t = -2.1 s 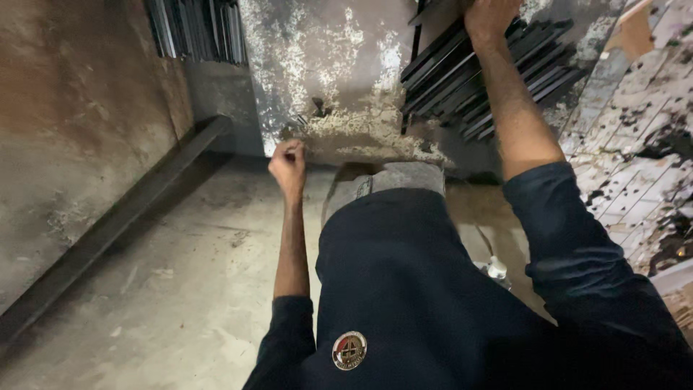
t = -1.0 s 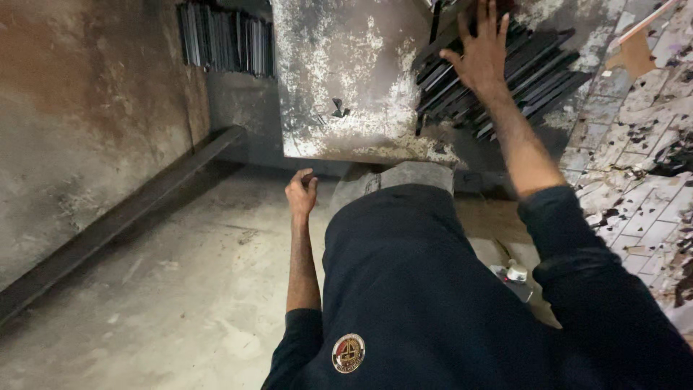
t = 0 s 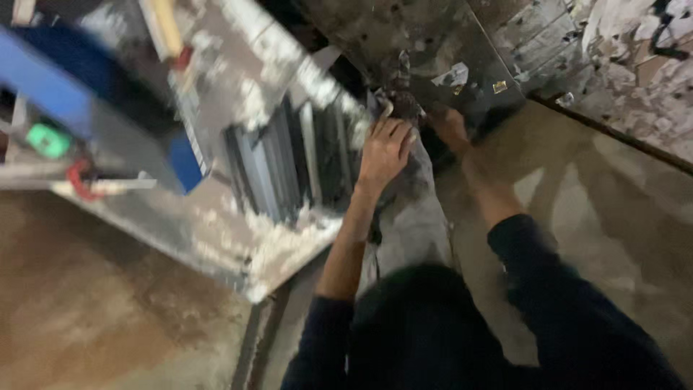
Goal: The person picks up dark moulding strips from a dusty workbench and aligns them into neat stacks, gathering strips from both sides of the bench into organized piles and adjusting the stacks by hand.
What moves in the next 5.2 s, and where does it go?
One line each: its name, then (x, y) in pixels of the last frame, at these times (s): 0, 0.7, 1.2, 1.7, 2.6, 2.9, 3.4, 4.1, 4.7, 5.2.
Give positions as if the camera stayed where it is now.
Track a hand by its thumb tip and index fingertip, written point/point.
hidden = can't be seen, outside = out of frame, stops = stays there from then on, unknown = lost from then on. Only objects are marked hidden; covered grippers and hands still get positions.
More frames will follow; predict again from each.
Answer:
bundle of dark moulding strips: (290, 160) (290, 160) (290, 160) (290, 160) (290, 160) (290, 160) (290, 160) (307, 185) (304, 190) (306, 194)
left hand: (414, 134)/(410, 124) (405, 152)/(401, 155) (407, 162)/(403, 163) (412, 144)/(408, 145) (306, 212)/(294, 187) (316, 230)/(309, 209) (329, 230)/(314, 208) (341, 225)/(320, 201) (336, 238)/(307, 219) (321, 242)/(309, 229)
right hand: (434, 108)/(424, 100) (370, 96)/(376, 84) (374, 101)/(379, 94) (387, 110)/(394, 96) (459, 219)/(467, 205) (397, 205)/(405, 180) (346, 185)/(324, 163) (368, 183)/(349, 157) (362, 206)/(332, 195) (383, 202)/(375, 190)

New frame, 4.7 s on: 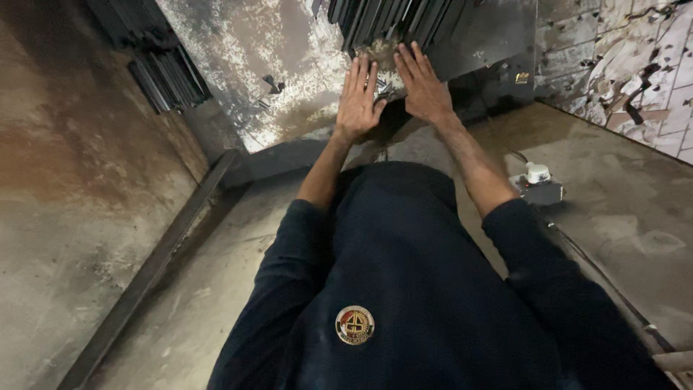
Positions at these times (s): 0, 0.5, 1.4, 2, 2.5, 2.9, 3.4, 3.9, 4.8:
bundle of dark moulding strips: (395, 15) (395, 22) outside outside outside outside outside outside outside
left hand: (387, 98)/(375, 55) (372, 94)/(373, 67) outside outside (325, 83)/(326, 68) outside outside (359, 25)/(318, 14) (382, 17)/outside
right hand: (413, 87)/(399, 54) (449, 81)/(453, 60) (474, 30)/(477, 11) (480, 134)/(486, 134) (474, 108)/(488, 98) outside outside (373, 2)/outside outside

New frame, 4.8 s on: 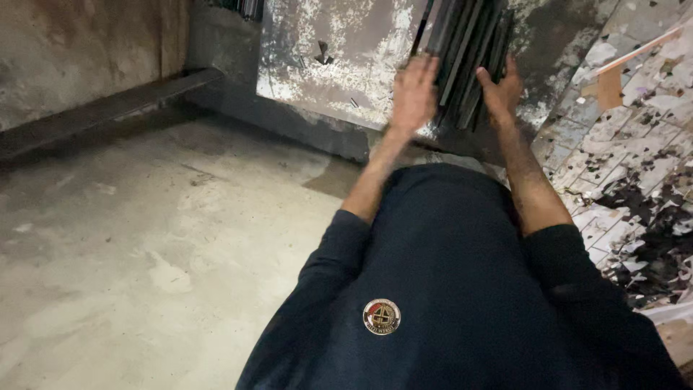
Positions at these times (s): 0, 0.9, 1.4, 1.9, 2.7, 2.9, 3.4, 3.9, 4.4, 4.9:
bundle of dark moulding strips: (463, 60) (457, 63) (458, 64) (457, 65) (453, 69) (453, 63) (448, 54) (393, 49) (379, 48) (379, 48)
left hand: (433, 80)/(436, 41) (404, 93)/(404, 85) (405, 88)/(407, 83) (356, 84)/(345, 56) (352, 68)/(327, 43) (356, 100)/(337, 80) (444, 62)/(405, 30) (372, 54)/(342, 17) (398, 102)/(396, 77) (405, 91)/(403, 59)
right hand: (477, 64)/(502, 42) (476, 67)/(498, 44) (478, 70)/(499, 47) (477, 70)/(503, 46) (472, 72)/(491, 53) (471, 68)/(490, 48) (444, 70)/(461, 53) (396, 71)/(408, 41) (464, 59)/(477, 47) (451, 72)/(477, 49)

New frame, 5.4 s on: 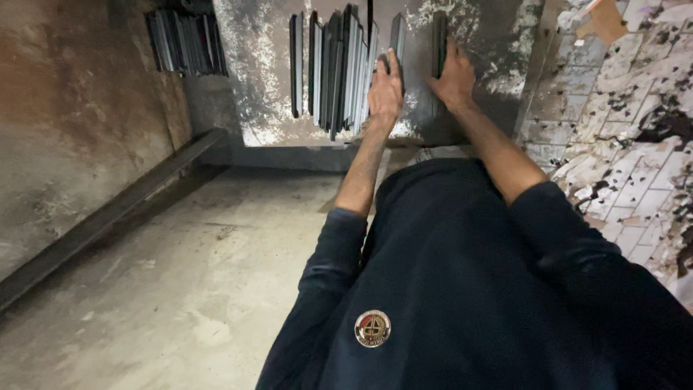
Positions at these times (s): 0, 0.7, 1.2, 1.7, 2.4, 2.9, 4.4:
dark mitred moulding strip: (441, 60) (447, 73) stops
grey mitred moulding strip: (395, 54) (427, 65) (427, 65) (427, 65) hidden hidden hidden
grey mitred moulding strip: hidden (372, 59) (381, 60) (401, 59) (414, 71) (414, 71) hidden
left hand: (391, 76)/(391, 33) (381, 96)/(359, 70) (385, 91)/(373, 60) (400, 75)/(388, 51) (376, 91)/(356, 61) (378, 80)/(355, 54) (372, 88)/(356, 64)
right hand: (422, 73)/(449, 28) (432, 73)/(451, 41) (432, 79)/(449, 45) (432, 79)/(450, 46) (434, 73)/(450, 48) (433, 75)/(450, 45) (442, 79)/(456, 53)

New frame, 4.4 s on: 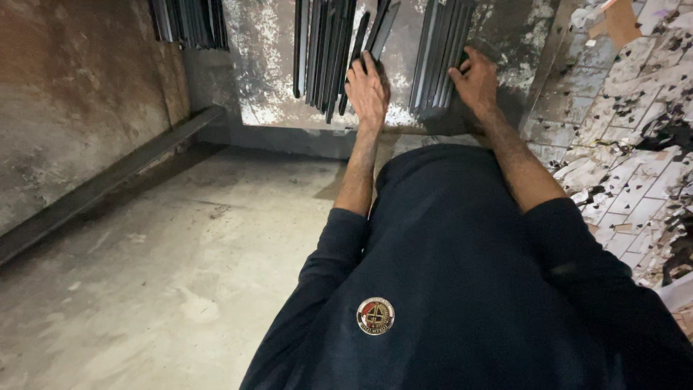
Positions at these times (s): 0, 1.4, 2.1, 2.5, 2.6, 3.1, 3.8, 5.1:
dark mitred moulding strip: (354, 60) (395, 48) (416, 58) (416, 58) (416, 58) hidden hidden hidden
dark mitred moulding strip: hidden hidden (350, 48) (354, 44) (356, 42) (414, 50) hidden hidden
dark mitred moulding strip: hidden hidden hidden hidden hidden (358, 48) (403, 48) hidden
left hand: (377, 72)/(362, 45) (409, 62)/(390, 21) (342, 68)/(328, 43) (348, 62)/(337, 49) (351, 62)/(340, 50) (424, 45)/(404, 18) (399, 54)/(390, 40) (397, 50)/(385, 26)

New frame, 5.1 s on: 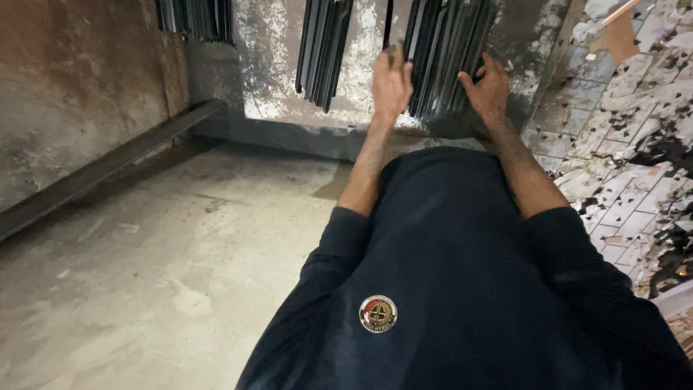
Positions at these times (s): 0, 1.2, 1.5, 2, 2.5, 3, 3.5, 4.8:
bundle of dark moulding strips: (323, 50) (323, 50) (319, 48) (314, 44) (314, 44) (308, 39) (304, 40) hidden
dark mitred moulding strip: hidden (333, 50) (332, 49) (345, 55) (399, 50) hidden hidden hidden
dark mitred moulding strip: hidden hidden hidden hidden (327, 51) (330, 45) (363, 53) (388, 47)
left hand: (403, 50)/(393, 25) (405, 39)/(397, 20) (343, 60)/(321, 29) (345, 51)/(333, 33) (384, 42)/(378, 23) (334, 47)/(304, 29) (361, 35)/(359, 28) (390, 55)/(380, 33)

